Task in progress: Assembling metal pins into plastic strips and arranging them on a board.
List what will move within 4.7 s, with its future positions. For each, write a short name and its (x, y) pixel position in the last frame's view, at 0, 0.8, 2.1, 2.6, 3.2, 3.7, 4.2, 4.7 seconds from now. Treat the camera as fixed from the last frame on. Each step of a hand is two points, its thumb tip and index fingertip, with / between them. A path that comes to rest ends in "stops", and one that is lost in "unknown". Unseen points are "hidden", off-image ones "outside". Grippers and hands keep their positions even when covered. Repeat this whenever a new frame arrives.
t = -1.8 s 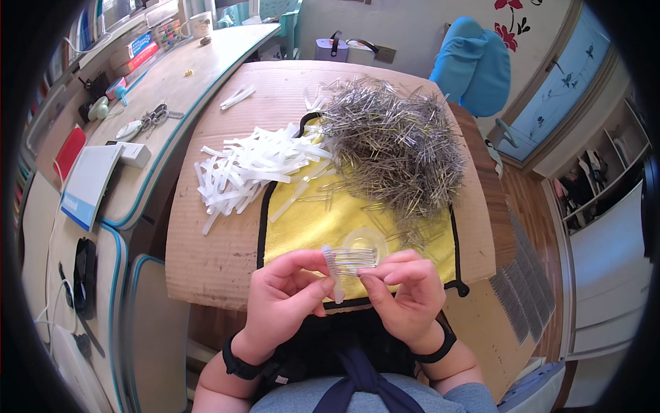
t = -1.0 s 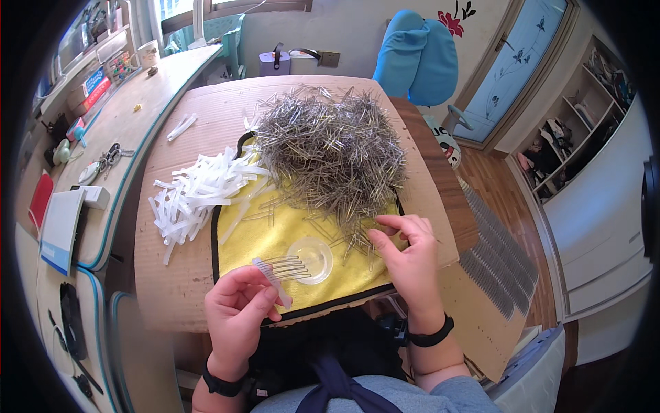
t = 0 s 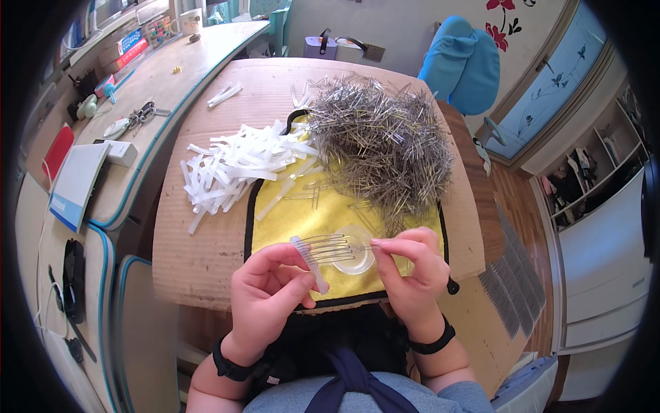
white plastic strip with metal pins: (317, 258) (324, 265) (316, 265) (319, 260) (325, 266) (327, 266) (317, 260) (310, 257)
U-shaped metal pin: (360, 246) (339, 272) hidden hidden hidden hidden hidden hidden
U-shaped metal pin: hidden hidden (356, 251) (362, 264) (341, 275) (343, 278) hidden hidden
U-shaped metal pin: hidden hidden hidden hidden hidden hidden (417, 242) (398, 249)
left hand: (307, 278)/(304, 251) (315, 284)/(312, 253) (306, 280)/(302, 256) (308, 279)/(306, 252) (314, 284)/(313, 257) (313, 280)/(315, 263) (306, 275)/(301, 256) (301, 272)/(297, 253)
right hand: (377, 251)/(381, 243) (353, 279)/(375, 276) (374, 258)/(374, 250) (379, 265)/(395, 262) (355, 282)/(374, 279) (359, 284)/(383, 269) (433, 245)/(434, 237) (422, 256)/(415, 248)

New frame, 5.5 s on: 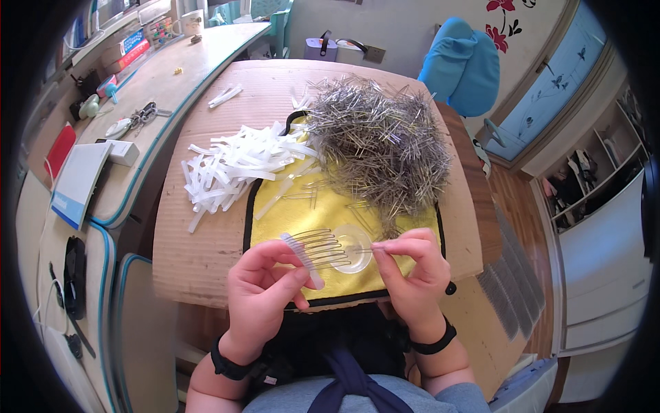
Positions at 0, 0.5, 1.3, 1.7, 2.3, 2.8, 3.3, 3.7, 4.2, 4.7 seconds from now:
white plastic strip with metal pins: (310, 255) (320, 262) (315, 257) (310, 258) (312, 255) (318, 258) (320, 260) (320, 260) (326, 259) (315, 253)
U-shaped metal pin: (361, 249) (339, 274) hidden hidden hidden hidden hidden hidden hidden hidden
U-shaped metal pin: hidden hidden (410, 236) (423, 229) (355, 246) (344, 279) (338, 280) (339, 282) hidden hidden
right hand: (379, 251)/(388, 246) (353, 279)/(369, 276) (425, 241)/(426, 234) (423, 240)/(425, 229) (371, 256)/(370, 246) (364, 281)/(381, 275) (354, 284)/(371, 278) (354, 285)/(371, 283) (376, 273)/(391, 261) (403, 258)/(392, 251)

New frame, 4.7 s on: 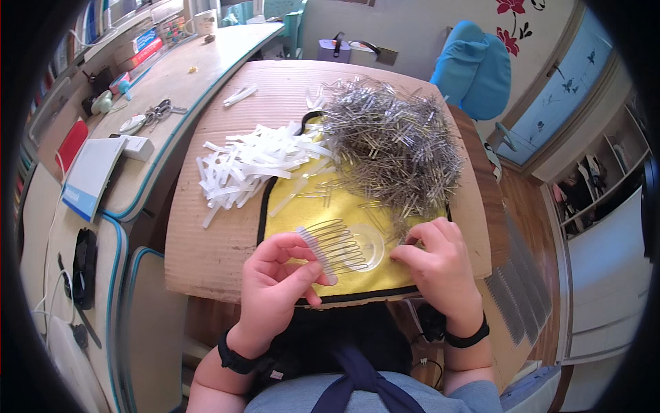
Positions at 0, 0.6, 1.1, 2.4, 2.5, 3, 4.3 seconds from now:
white plastic strip with metal pins: (327, 251) (321, 248) (320, 250) (325, 257) (324, 257) (326, 255) (370, 305)
U-shaped metal pin: hidden (362, 245) (370, 246) (351, 281) (351, 281) (349, 280) hidden
left hand: (315, 265)/(310, 241) (310, 263)/(302, 238) (309, 265)/(303, 240) (313, 270)/(307, 248) (313, 270)/(307, 248) (315, 268)/(309, 246) (354, 316)/(365, 288)
right hand: (413, 258)/(402, 251) (381, 252)/(383, 243) (386, 252)/(395, 245) (368, 285)/(384, 281) (367, 285)/(383, 281) (366, 283)/(379, 279) (357, 345)/(362, 263)

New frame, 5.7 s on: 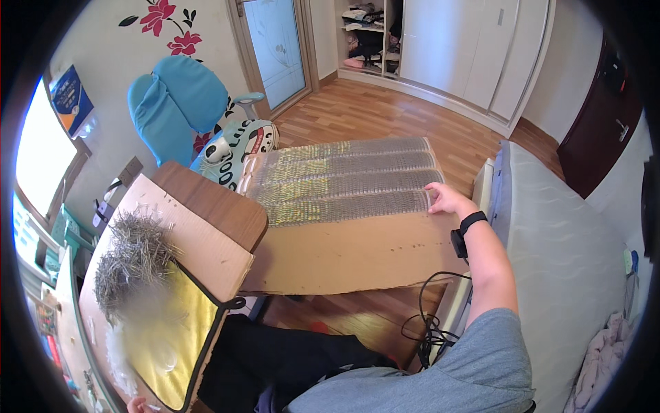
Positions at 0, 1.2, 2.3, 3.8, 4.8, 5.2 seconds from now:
white plastic strip with metal pins: (153, 407) (172, 389) (170, 382) stops
U-shaped metal pin: hidden (183, 337) (167, 350) (166, 360) stops
U-shaped metal pin: hidden hidden hidden (169, 297) (166, 350) (168, 358)
left hand: (145, 407)/(142, 397) (163, 388)/(161, 380) (166, 383)/(161, 372) stops
right hand: (430, 212)/(426, 190) (197, 327)/(189, 328) (177, 342)/(163, 343) (170, 292)/(172, 285) (175, 342)/(162, 342) (173, 350)/(165, 345)

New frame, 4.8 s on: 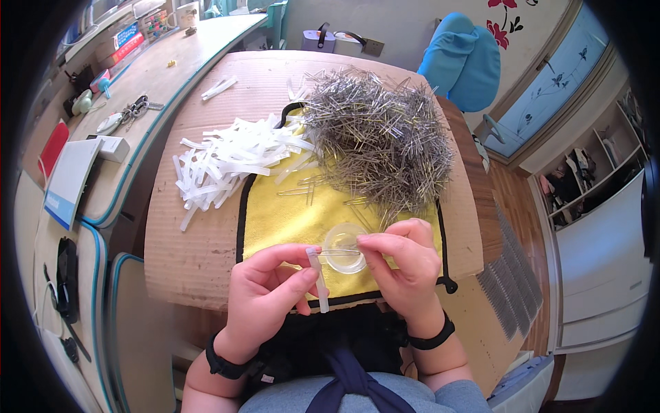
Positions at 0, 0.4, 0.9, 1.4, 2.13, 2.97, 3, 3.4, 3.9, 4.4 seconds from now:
U-shaped metal pin: (349, 243) (358, 260) (344, 262) (344, 265) hidden hidden hidden hidden hidden hidden
U-shaped metal pin: hidden hidden hidden hidden (382, 222) (423, 232) (424, 233) (359, 239) (353, 240) (340, 263)
left hand: (310, 274)/(315, 252) (314, 274)/(318, 255) (319, 277)/(322, 262) (321, 278)/(324, 262) (308, 270)/(312, 248) (306, 273)/(307, 248) (306, 273)/(306, 248) (306, 272)/(308, 247) (308, 272)/(310, 244) (318, 276)/(320, 258)
right hand: (369, 249)/(370, 239) (376, 261)/(395, 258) (358, 271)/(378, 264) (358, 274)/(381, 265) (406, 229)/(396, 217) (446, 234)/(448, 228) (446, 236)/(448, 228) (379, 248)/(380, 236) (374, 246)/(378, 239) (355, 271)/(376, 267)

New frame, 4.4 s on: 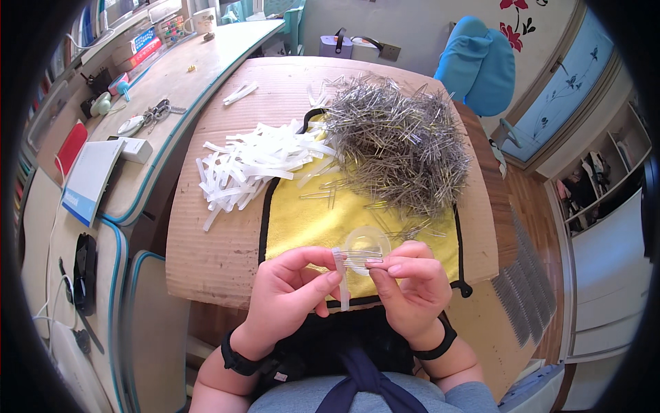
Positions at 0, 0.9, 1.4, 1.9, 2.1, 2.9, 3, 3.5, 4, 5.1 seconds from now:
white plastic strip with metal pins: (342, 278) (346, 278) (335, 272) (332, 271) (329, 271) (332, 270) (332, 269) (339, 274) (345, 272) (331, 265)
U-shaped metal pin: hidden hidden (424, 228) (435, 236) (406, 258) (369, 247) (375, 247) (355, 267) (361, 267) hidden
left hand: (337, 276)/(340, 259) (338, 277)/(340, 261) (326, 271)/(330, 254) (322, 268)/(324, 250) (319, 269)/(322, 248) (323, 272)/(326, 250) (322, 273)/(325, 249) (334, 279)/(335, 254) (337, 279)/(339, 255) (321, 268)/(318, 245)
right hand: (372, 272)/(393, 269) (376, 275)/(399, 266) (435, 238)/(438, 229) (451, 247)/(451, 239) (432, 263)/(428, 253) (387, 252)/(388, 243) (390, 252)/(394, 246) (369, 275)/(389, 271) (380, 271)/(404, 250) (403, 247)/(408, 238)

